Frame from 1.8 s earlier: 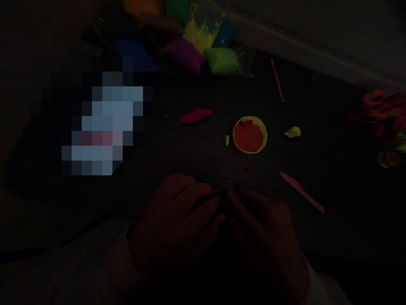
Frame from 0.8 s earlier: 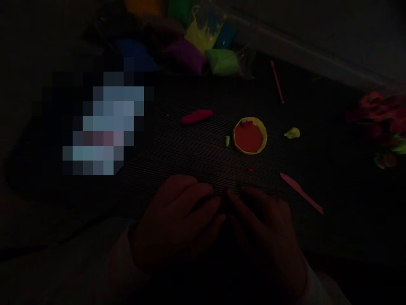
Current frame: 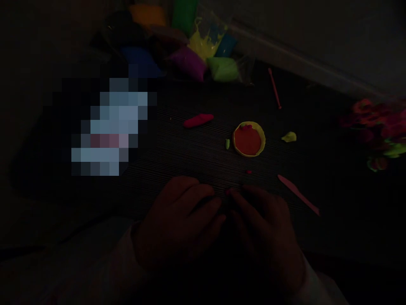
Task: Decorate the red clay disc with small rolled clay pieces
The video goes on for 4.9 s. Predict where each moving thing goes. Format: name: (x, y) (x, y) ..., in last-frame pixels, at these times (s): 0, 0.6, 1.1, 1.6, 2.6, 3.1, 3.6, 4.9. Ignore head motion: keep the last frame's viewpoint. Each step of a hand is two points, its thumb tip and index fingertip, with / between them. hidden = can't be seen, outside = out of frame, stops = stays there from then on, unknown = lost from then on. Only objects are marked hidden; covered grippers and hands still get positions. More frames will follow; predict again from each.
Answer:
small red clay piece: (228, 192) (225, 197) hidden hidden (287, 187) (293, 190) (302, 195) (303, 194)
left hand: (218, 215)/(221, 204) (216, 210)/(221, 202) (241, 181)/(243, 175) (245, 173)/(248, 169) (266, 197)/(277, 193) (272, 202)/(285, 191) (277, 204)/(293, 198) (280, 208)/(293, 198)
right hand: (237, 215)/(231, 192) (231, 201)/(225, 195) (274, 202)/(267, 194) (284, 200)/(276, 196) (279, 200)/(275, 194) (280, 202)/(279, 196) (282, 207)/(285, 200) (285, 209)/(286, 202)

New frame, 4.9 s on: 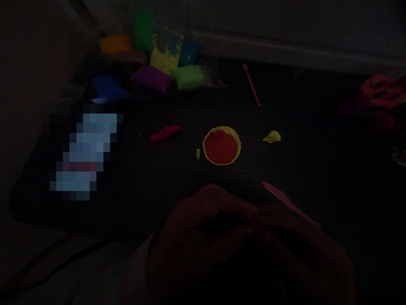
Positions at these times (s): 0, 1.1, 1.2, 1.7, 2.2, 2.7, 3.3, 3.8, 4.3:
long red clay roll: (166, 133) (166, 133) (166, 133) (166, 133) (164, 132) hidden hidden hidden (146, 143)
small red clay piece: (255, 219) (249, 191) (242, 186) (240, 188) (244, 201) stops
left hand: (246, 230)/(257, 220) (214, 204)/(222, 189) (204, 199)/(212, 186) (169, 179)/(174, 166) (170, 137)/(173, 131) unknown
right hand: (257, 231)/(253, 223) (255, 203)/(251, 191) (249, 195)/(245, 185) (247, 194)/(248, 184) (299, 238)/(295, 215) unknown

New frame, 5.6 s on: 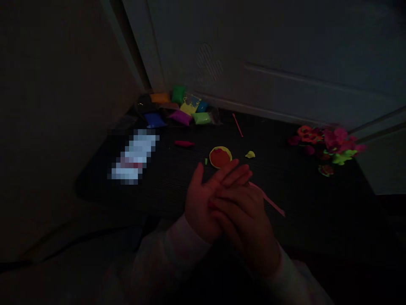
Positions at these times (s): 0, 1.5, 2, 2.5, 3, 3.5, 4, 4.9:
small red clay ball: (211, 203) hidden hidden hidden (209, 206) (225, 203) (214, 206) (219, 198)
right hand: (219, 215)/(215, 207) (168, 201)/(188, 147) (197, 183)/(225, 126) (179, 196)/(195, 146) (213, 214)/(210, 204) (227, 209)/(225, 203) (221, 225)/(218, 201) (222, 227)/(217, 200)

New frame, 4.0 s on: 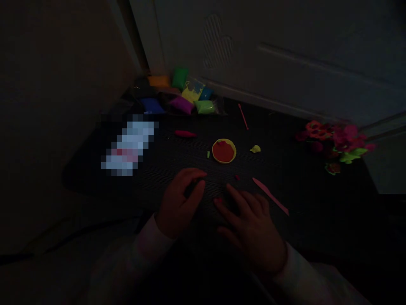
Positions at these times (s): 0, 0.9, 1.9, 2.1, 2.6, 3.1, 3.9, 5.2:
pink plastic clay knife: (271, 196) (271, 196) (280, 194) (235, 201) (231, 201) (230, 202) (275, 184) (264, 178)
small red clay ball: (214, 201) (220, 193) (222, 194) (221, 193) (222, 193) (223, 192) (226, 190) hidden
left hand: (200, 182)/(206, 175) (204, 185)/(211, 180) (222, 196)/(221, 195) (222, 196)/(220, 195) (222, 197)/(221, 195) (214, 194)/(222, 186) (219, 195)/(221, 192) (201, 164)/(229, 166)
right hand: (222, 221)/(219, 196) (223, 223)/(218, 195) (274, 198)/(274, 197) (245, 212)/(242, 213) (237, 211)/(237, 215) (234, 210)/(237, 219) (272, 197)/(268, 188) (215, 227)/(216, 224)

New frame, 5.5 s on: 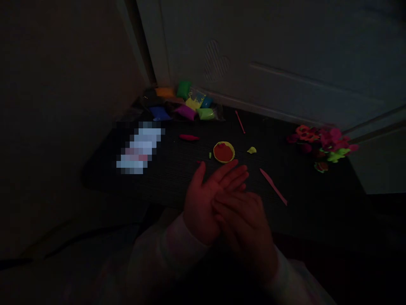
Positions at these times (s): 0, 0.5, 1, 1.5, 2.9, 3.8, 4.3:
left hand: (204, 162)/(237, 161) (216, 166)/(244, 156) (228, 161)/(239, 153) (226, 170)/(237, 154) (226, 170)/(236, 155) (232, 175)/(241, 160) (225, 171)/(238, 158)

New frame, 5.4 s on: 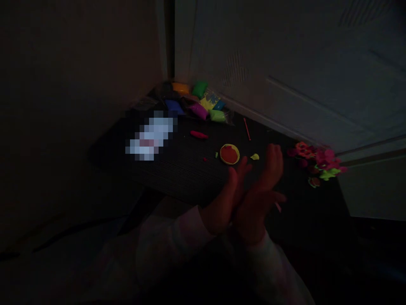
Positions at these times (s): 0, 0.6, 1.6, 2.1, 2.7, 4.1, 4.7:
left hand: (231, 167)/(250, 159) (219, 160)/(254, 156) (214, 159)/(244, 153) unknown

